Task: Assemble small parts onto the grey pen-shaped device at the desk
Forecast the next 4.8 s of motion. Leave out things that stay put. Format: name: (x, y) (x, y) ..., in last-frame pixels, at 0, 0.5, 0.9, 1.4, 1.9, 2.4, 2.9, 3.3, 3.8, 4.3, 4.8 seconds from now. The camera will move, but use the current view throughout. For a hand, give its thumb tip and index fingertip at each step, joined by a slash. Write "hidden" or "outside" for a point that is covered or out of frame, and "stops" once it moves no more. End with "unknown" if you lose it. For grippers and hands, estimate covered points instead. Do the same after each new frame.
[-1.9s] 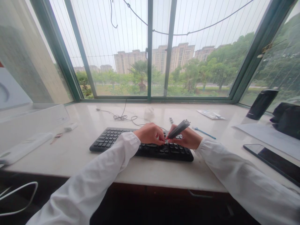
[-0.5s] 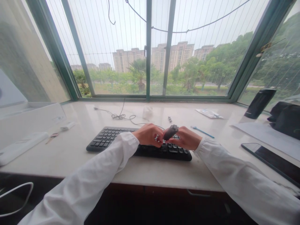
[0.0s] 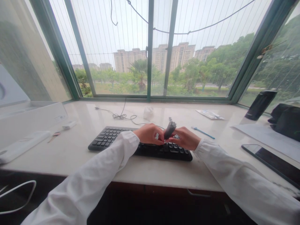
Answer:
grey pen-shaped cleaning tool: (170, 130) (167, 130) (173, 126) (170, 127) (167, 127) (174, 127) (177, 129) (176, 128) (175, 128) (176, 131) (180, 131)
left hand: (162, 144)/(162, 143) (163, 143)/(161, 141) (163, 143)/(163, 141) (166, 144)/(164, 142) (165, 144)/(164, 142) (164, 144)/(162, 143) (164, 146)/(162, 144) (164, 145)/(163, 143) (165, 145)/(162, 144) (162, 137)/(161, 137) (162, 137)/(160, 137)

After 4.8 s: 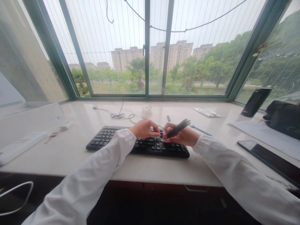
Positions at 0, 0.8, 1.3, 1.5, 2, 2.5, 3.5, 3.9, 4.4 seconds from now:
grey pen-shaped cleaning tool: (178, 129) (177, 119) (176, 120) (178, 122) (180, 125) (177, 127) (170, 125) (167, 122) (165, 122)
left hand: (160, 135)/(159, 135) (162, 140)/(161, 137) (163, 142)/(162, 139) (163, 142)/(162, 139) (165, 140)/(163, 136) (163, 139)/(162, 137) (163, 140)/(161, 138) (162, 140)/(160, 138) (160, 140)/(159, 139)
right hand: (166, 142)/(166, 135) (165, 124)/(166, 132) (163, 128)/(169, 131) (163, 130)/(171, 131) (163, 132)/(172, 133) (162, 133)/(170, 136) (161, 137)/(166, 138) (160, 135)/(163, 136) (161, 136)/(161, 133)

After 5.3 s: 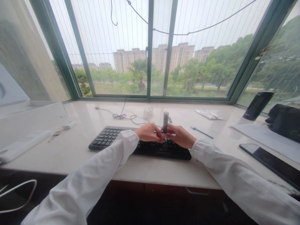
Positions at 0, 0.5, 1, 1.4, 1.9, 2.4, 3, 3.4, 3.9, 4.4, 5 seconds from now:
grey pen-shaped cleaning tool: (165, 122) (171, 126) (177, 124) (178, 126) (177, 127) (177, 124) (176, 128) (178, 126) (175, 123) stops
left hand: (163, 142)/(162, 140) (163, 143)/(161, 133) (162, 144)/(162, 137) (159, 150)/(165, 131) (160, 151)/(164, 135) (160, 151)/(165, 135) (163, 148)/(165, 137) (165, 144)/(163, 141) (166, 138)/(163, 138) (162, 136)/(164, 138) (162, 137)/(162, 139)
right hand: (163, 135)/(161, 132) (165, 139)/(165, 136) (165, 135)/(168, 136) (166, 138)/(174, 137) (165, 139)/(175, 138) (166, 137)/(173, 137) (165, 139)/(175, 139) (167, 138)/(173, 137) (166, 138)/(167, 136) (168, 139)/(167, 137) (167, 139)/(168, 138)

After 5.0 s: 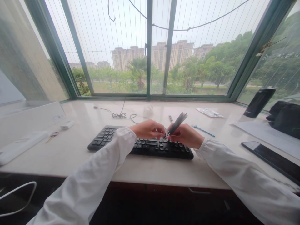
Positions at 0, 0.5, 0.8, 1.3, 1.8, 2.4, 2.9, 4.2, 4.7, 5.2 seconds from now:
grey pen-shaped cleaning tool: (177, 124) (174, 123) (174, 123) (174, 123) (174, 122) (172, 121) (168, 120) (163, 119) (164, 119) (166, 120)
right hand: (169, 138)/(169, 137) (168, 138)/(168, 137) (167, 138)/(169, 138) (166, 139)/(168, 138) (166, 138)/(168, 138) (167, 138)/(167, 137) (167, 136)/(167, 138) (165, 134)/(165, 137) (163, 135)/(164, 138) (163, 136)/(164, 138)

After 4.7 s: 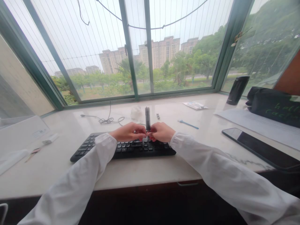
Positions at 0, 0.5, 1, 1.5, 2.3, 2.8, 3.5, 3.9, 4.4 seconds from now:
grey pen-shaped cleaning tool: (148, 119) (150, 119) (147, 119) (147, 121) (151, 123) stops
left hand: (146, 137)/(144, 138) (147, 138)/(145, 139) (146, 139)/(147, 140) (149, 139)/(148, 139) (153, 155)/(156, 135) (156, 152)/(155, 137) (152, 142)/(152, 140) stops

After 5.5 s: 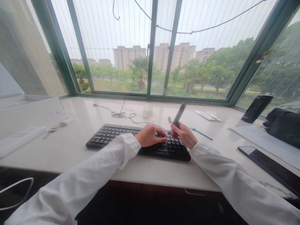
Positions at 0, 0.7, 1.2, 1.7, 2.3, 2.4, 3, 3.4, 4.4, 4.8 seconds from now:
grey pen-shaped cleaning tool: (179, 116) (174, 116) (181, 116) (194, 113) (173, 116) (177, 115) (182, 114) (178, 115) (179, 114) (183, 112)
left hand: (167, 140)/(166, 138) (169, 141)/(167, 133) (170, 135)/(166, 132) (166, 140)/(165, 138) (168, 128)/(169, 125) (168, 128)/(168, 126) (165, 127)/(166, 123) (167, 130)/(162, 129) (166, 132)/(161, 128) (164, 125)/(160, 122)
right hand: (170, 124)/(173, 132) (170, 121)/(168, 128) (171, 122)/(170, 123) (182, 115)/(181, 118) (169, 127)/(171, 128) (170, 127)/(174, 128) (171, 125)/(179, 126) (169, 127)/(177, 128) (171, 123)/(177, 126) (178, 119)/(180, 122)

